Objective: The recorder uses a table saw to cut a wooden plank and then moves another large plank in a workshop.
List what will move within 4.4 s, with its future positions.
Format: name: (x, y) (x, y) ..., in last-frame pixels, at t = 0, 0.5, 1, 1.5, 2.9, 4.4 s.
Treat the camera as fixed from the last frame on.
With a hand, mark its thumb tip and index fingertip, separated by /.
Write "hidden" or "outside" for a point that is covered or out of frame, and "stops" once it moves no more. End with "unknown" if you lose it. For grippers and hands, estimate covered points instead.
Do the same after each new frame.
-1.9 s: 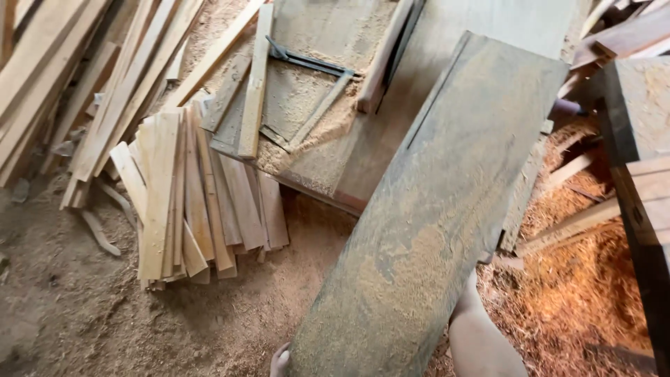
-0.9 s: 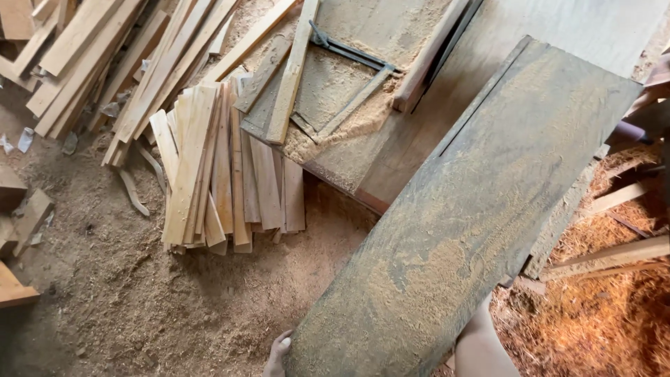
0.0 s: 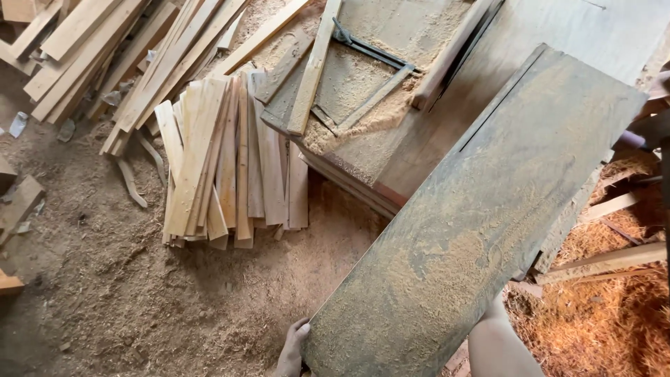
large dark sawdust-covered wooden plank: (478, 215) (480, 212) (473, 222) (438, 264) (381, 284) (393, 254)
left hand: (306, 324)/(307, 318) (306, 326)/(305, 320) (308, 326)/(309, 318) (297, 342)/(304, 323) outside/(272, 371) (274, 360)/(276, 345)
right hand: (492, 267)/(470, 257) (472, 261)/(453, 252) (490, 280)/(472, 269) (486, 297)/(475, 280) (409, 331)/(411, 315) (433, 287)/(434, 278)

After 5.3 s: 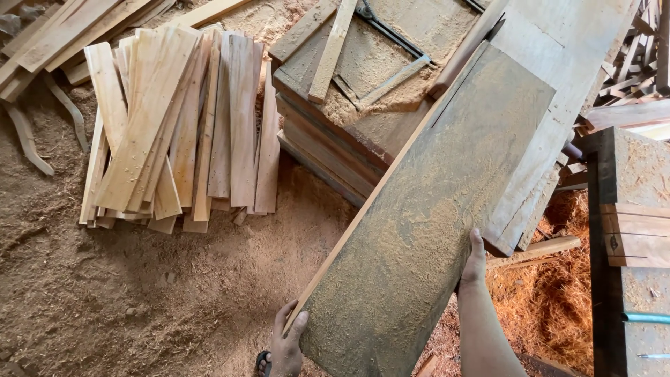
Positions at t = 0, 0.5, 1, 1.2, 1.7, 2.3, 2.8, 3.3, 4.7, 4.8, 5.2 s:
large dark sawdust-covered wooden plank: (438, 202) (443, 192) (453, 174) (458, 167) (472, 142) (486, 120) (494, 119) (499, 113) (510, 93) (511, 92) (511, 97)
left hand: (302, 313)/(294, 302) (310, 299)/(303, 290) (328, 276)/(321, 270) (339, 262)/(329, 256) (361, 228)/(349, 227) (382, 197)/(368, 197) (394, 182)/(393, 177) (398, 170)/(396, 168) (413, 147)/(411, 146) stops
right hand: (475, 229)/(459, 224) (483, 217)/(473, 216) (492, 196)/(479, 197) (499, 185)/(485, 185) (511, 156)/(501, 164) (526, 134)/(511, 140) (488, 179)/(502, 193) (491, 176)/(496, 191) (506, 150)/(510, 167) (506, 151)/(510, 167) (487, 170)/(513, 167)

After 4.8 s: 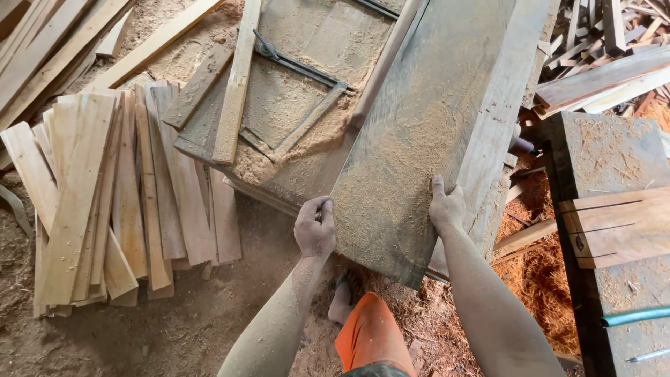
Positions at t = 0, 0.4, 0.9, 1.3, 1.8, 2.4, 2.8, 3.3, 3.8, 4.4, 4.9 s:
large dark sawdust-covered wooden plank: (424, 115) (418, 128) (406, 127) (413, 128) (420, 121) (425, 106) (434, 104) (430, 106) (431, 112) (419, 136) (426, 137)
left hand: (328, 199)/(327, 198) (327, 203)/(327, 202) (325, 205)/(326, 204) (327, 204)/(327, 203) (331, 196)/(331, 196) (337, 183)/(337, 181) (340, 181)/(338, 180) (340, 180)/(338, 180) (347, 182)/(336, 176) (333, 200)/(328, 191) (338, 206)/(334, 186)
right hand: (437, 175)/(449, 187) (413, 210)/(444, 196) (367, 277)/(408, 225) (368, 279)/(405, 227) (371, 271)/(408, 219) (377, 257)/(411, 206) (376, 257)/(413, 204) (375, 256)/(414, 204) (433, 214)/(441, 206) (424, 238)/(433, 226) (418, 253)/(428, 248)

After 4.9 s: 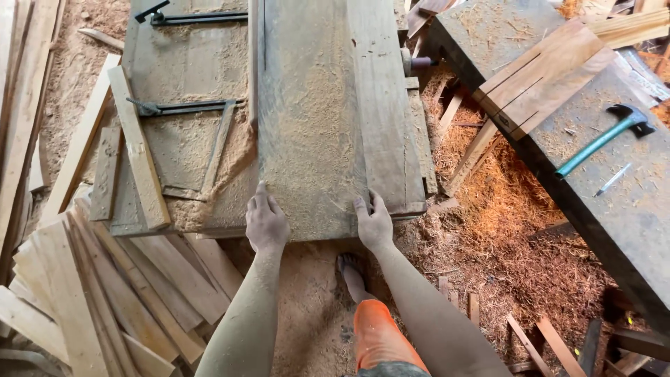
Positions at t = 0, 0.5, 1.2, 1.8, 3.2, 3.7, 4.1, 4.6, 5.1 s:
large dark sawdust-covered wooden plank: (307, 99) (315, 92) (315, 73) (320, 71) (317, 71) (317, 73) (318, 74) (315, 75) (310, 80)
left hand: (270, 197)/(260, 182) (275, 193)/(265, 178) (275, 190)/(264, 175) (280, 198)/(262, 178) (283, 213)/(262, 191) (283, 216)/(263, 194) (283, 218)/(262, 196) (282, 221)/(259, 205) (279, 221)/(257, 207)
right hand: (357, 197)/(370, 189) (423, 207)/(413, 206) (419, 202)/(403, 199) (418, 232)/(407, 228) (415, 216)/(408, 221) (391, 218)/(393, 225) (395, 226)/(397, 231) (425, 209)/(409, 217) (413, 208)/(398, 216)

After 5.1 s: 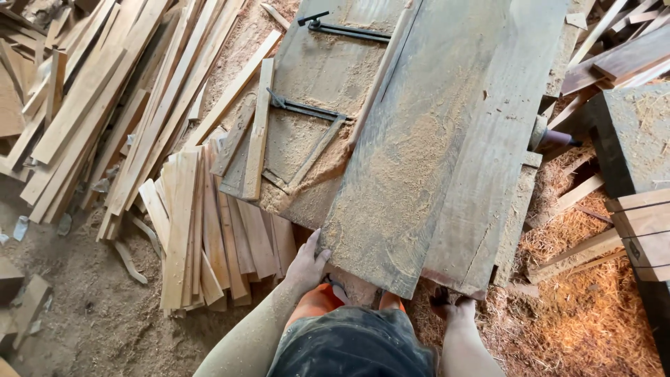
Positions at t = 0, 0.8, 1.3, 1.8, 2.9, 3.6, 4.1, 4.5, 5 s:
large dark sawdust-covered wooden plank: (410, 136) (415, 136) (403, 139) (394, 142) (389, 181) (385, 184) (398, 179) (409, 174) (402, 176)
left hand: (328, 252)/(317, 229) (325, 246)/(325, 243) (323, 243)/(325, 239) (328, 243)/(333, 235) (303, 295)/(311, 284) (308, 284)/(310, 278) (305, 280)/(307, 277) stops
right hand: (468, 287)/(449, 285) (440, 296)/(430, 299) (417, 275)/(414, 279) (409, 268)/(413, 273) (398, 326)/(408, 318) (468, 314)/(448, 307) (466, 290)/(457, 285) (461, 295)/(448, 284) (465, 295)/(452, 285)

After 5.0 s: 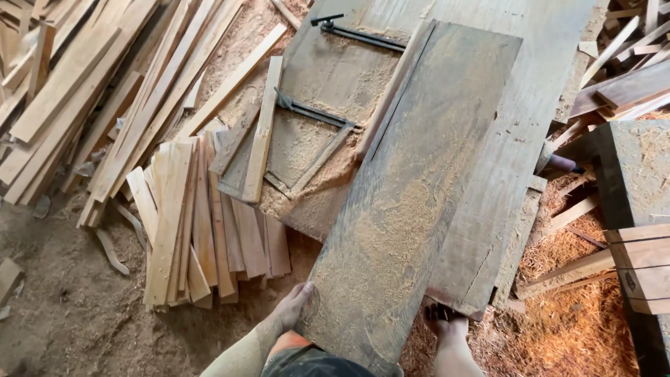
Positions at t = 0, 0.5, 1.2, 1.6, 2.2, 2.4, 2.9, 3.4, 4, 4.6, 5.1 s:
large dark sawdust-covered wooden plank: (410, 188) (416, 184) (417, 185) (417, 185) (417, 185) (417, 185) (417, 185) (415, 188) (408, 182) (404, 201) (368, 269)
left hand: (310, 284)/(309, 284) (311, 285)/(309, 285) (311, 286)/(310, 285) (311, 286)/(309, 284) (311, 286)/(310, 285) (311, 286)/(310, 285) (311, 287)/(309, 285) (310, 287)/(309, 286) (309, 287)/(309, 288) (313, 281)/(319, 277) (285, 346)/(291, 335)
right hand: (461, 309)/(448, 297) (461, 306)/(444, 301) (461, 306)/(446, 303) (463, 305)/(450, 304) (462, 305)/(449, 303) (462, 306)/(448, 303) (460, 303)/(454, 305) (463, 309)/(449, 302) (450, 315)/(443, 313) (400, 307)/(413, 295) outside/(384, 368)

